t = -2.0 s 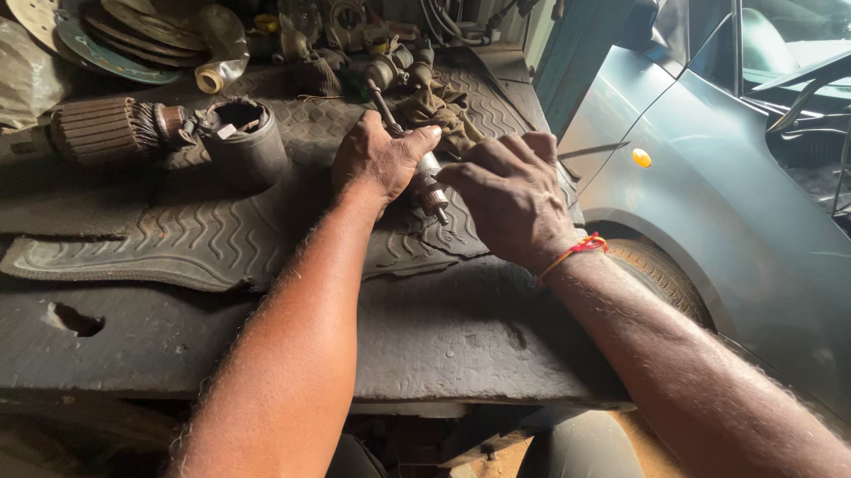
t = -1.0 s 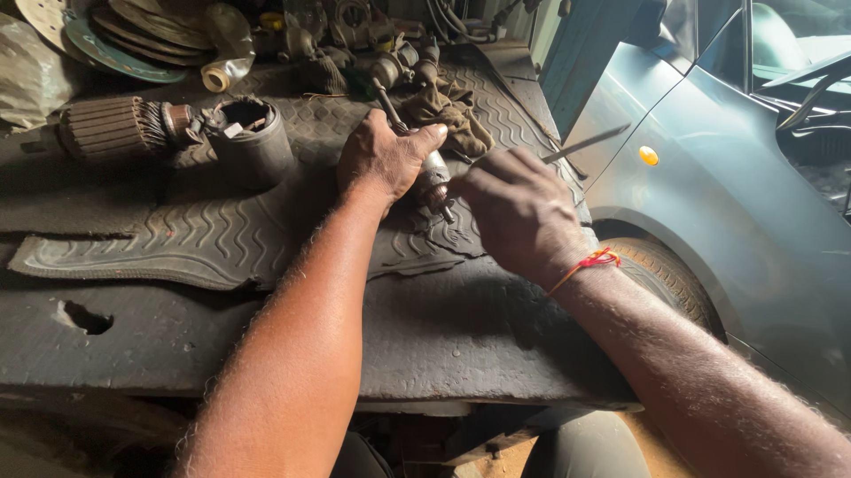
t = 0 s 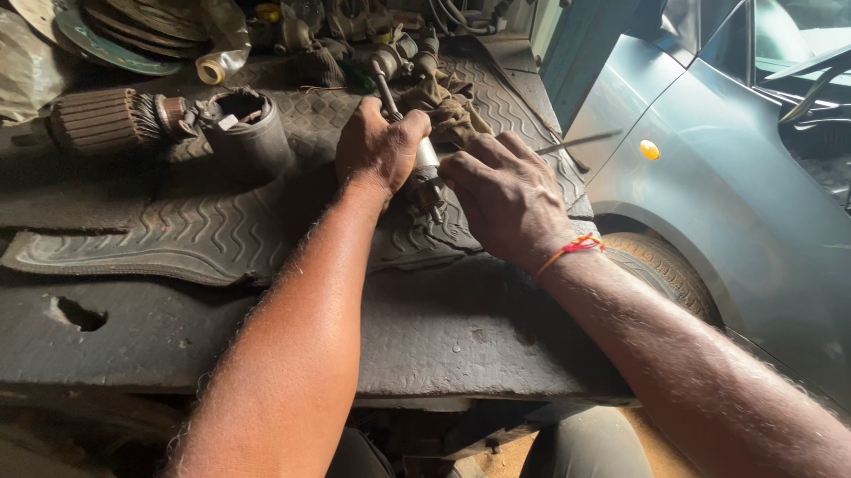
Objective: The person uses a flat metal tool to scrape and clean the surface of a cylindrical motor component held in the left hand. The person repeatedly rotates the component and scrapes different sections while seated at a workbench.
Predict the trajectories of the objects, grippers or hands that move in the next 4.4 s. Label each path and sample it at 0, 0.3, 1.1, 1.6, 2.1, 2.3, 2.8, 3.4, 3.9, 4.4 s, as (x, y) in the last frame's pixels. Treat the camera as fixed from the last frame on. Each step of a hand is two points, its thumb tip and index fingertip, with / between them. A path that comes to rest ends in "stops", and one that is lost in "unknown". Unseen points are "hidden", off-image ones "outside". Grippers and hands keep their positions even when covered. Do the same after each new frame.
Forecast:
flat hacksaw blade: (553, 147) (552, 164) (551, 157) (542, 147) (544, 147) (546, 157) (538, 148) (533, 153) (540, 151) (548, 163)
left hand: (424, 124)/(399, 122) (418, 119)/(397, 120) (404, 110)/(395, 110) (411, 111)/(388, 107) (429, 108)/(377, 94) (433, 107)/(377, 89) (429, 98)/(380, 92) (414, 102)/(392, 94) (434, 107)/(403, 96) (420, 108)/(401, 98)
right hand: (449, 183)/(447, 173) (454, 198)/(446, 194) (456, 186)/(459, 180) (451, 188)/(432, 181) (447, 190)/(431, 182) (451, 195)/(432, 186) (444, 185)/(437, 176) (435, 184)/(438, 170) (443, 185)/(446, 172) (442, 185)/(447, 173)

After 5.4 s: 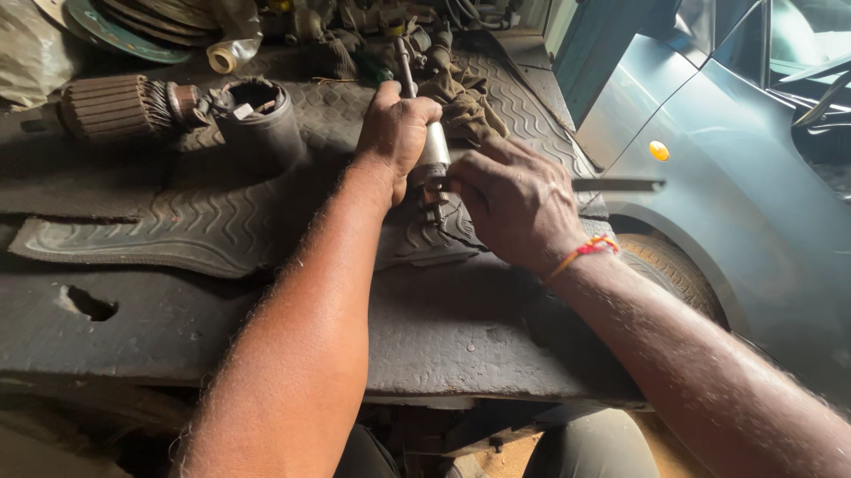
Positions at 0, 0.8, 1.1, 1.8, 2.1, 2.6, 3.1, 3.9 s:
flat hacksaw blade: (581, 185) (563, 163) (581, 181) (559, 171) (563, 168) (575, 177) (561, 167) (556, 168)
left hand: (435, 111)/(424, 103) (447, 97)/(415, 99) (437, 102)/(414, 101) (440, 94)/(420, 97) (445, 96)/(420, 98) (418, 103)/(409, 95) (437, 103)/(419, 100) (435, 100)/(419, 103)
right hand: (453, 187)/(455, 179) (456, 183)/(442, 180) (466, 190)/(455, 190) (453, 183)/(441, 180) (458, 180)/(455, 169) (468, 181)/(469, 168) (460, 190)/(454, 178) (450, 198)/(445, 186)

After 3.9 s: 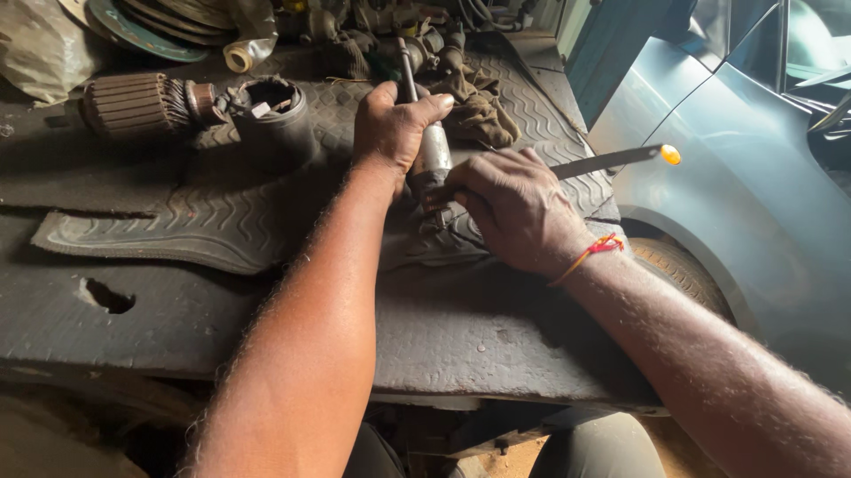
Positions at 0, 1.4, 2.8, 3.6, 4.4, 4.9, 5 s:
left hand: (444, 102)/(428, 105) (452, 101)/(428, 100) (447, 86)/(432, 101) (446, 86)/(423, 99) (432, 69)/(417, 99) (452, 82)/(407, 91) (449, 92)/(426, 108)

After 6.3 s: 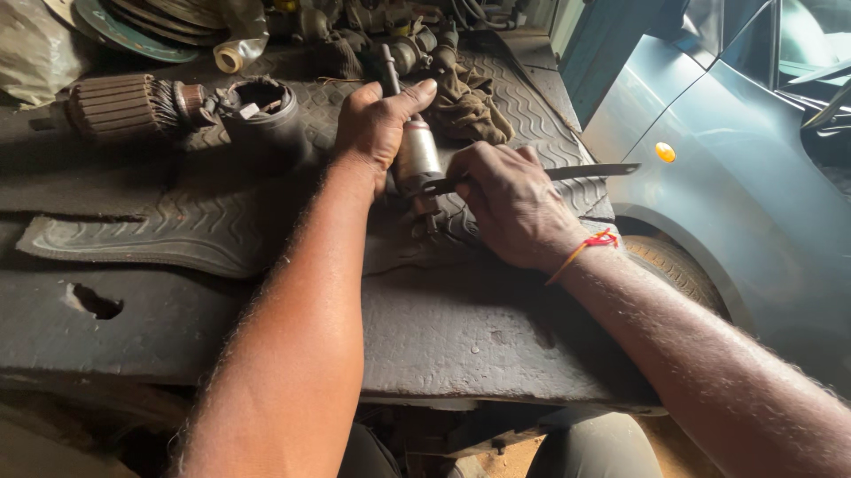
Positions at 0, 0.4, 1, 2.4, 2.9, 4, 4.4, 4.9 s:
left hand: (432, 88)/(415, 106) (447, 111)/(407, 106) (441, 89)/(413, 105) (447, 97)/(419, 107) (437, 92)/(411, 102) (441, 90)/(418, 105) (448, 91)/(418, 107) (441, 96)/(411, 105)
right hand: (461, 189)/(459, 177) (475, 184)/(469, 163) (468, 193)/(462, 179) (461, 193)/(443, 184) (476, 189)/(469, 172) (462, 201)/(447, 194) (463, 195)/(445, 182) (477, 189)/(466, 172)

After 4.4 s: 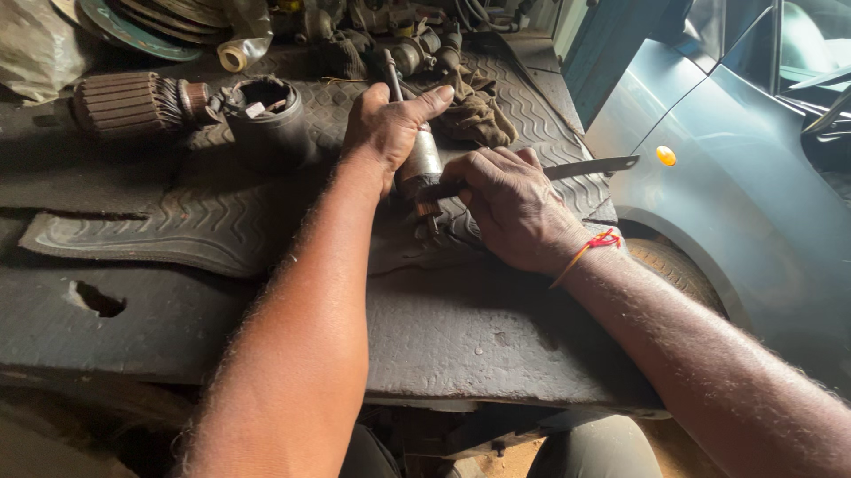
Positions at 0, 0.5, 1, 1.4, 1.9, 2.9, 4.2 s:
left hand: (451, 91)/(421, 107) (444, 96)/(413, 105) (444, 98)/(414, 108) (451, 103)/(411, 107) (436, 116)/(411, 110) (453, 131)/(406, 105) (440, 119)/(420, 106)
right hand: (465, 195)/(447, 182) (479, 189)/(468, 173) (472, 214)/(447, 197) (468, 216)/(446, 200) (472, 195)/(457, 182) (478, 190)/(470, 172) (465, 189)/(455, 176)

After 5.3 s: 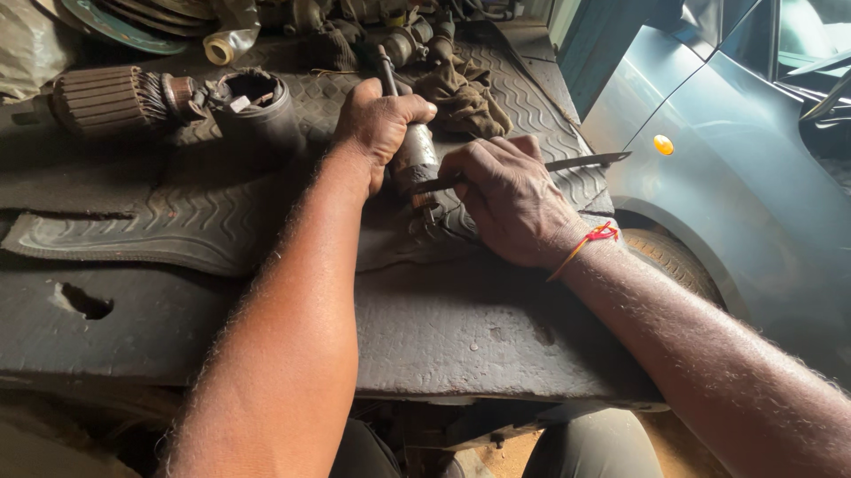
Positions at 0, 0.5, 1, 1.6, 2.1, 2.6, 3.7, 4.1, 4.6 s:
flat hacksaw blade: (556, 165) (552, 161) (552, 161) (563, 161) (566, 157) (556, 163) (488, 208) (580, 155) hidden
left hand: (429, 110)/(415, 100) (427, 110)/(413, 102) (429, 112)/(418, 103) (448, 103)/(420, 96) (422, 120)/(397, 100) (419, 105)/(408, 93) (437, 107)/(411, 94) (417, 83)/(407, 90) (384, 50)/(404, 90)
right hand: (464, 185)/(449, 172) (461, 185)/(446, 172) (467, 189)/(452, 178) (472, 186)/(463, 172) (472, 186)/(467, 165) (462, 186)/(452, 172) (463, 214)/(456, 200) (489, 195)/(476, 181) (523, 49)/(526, 31)

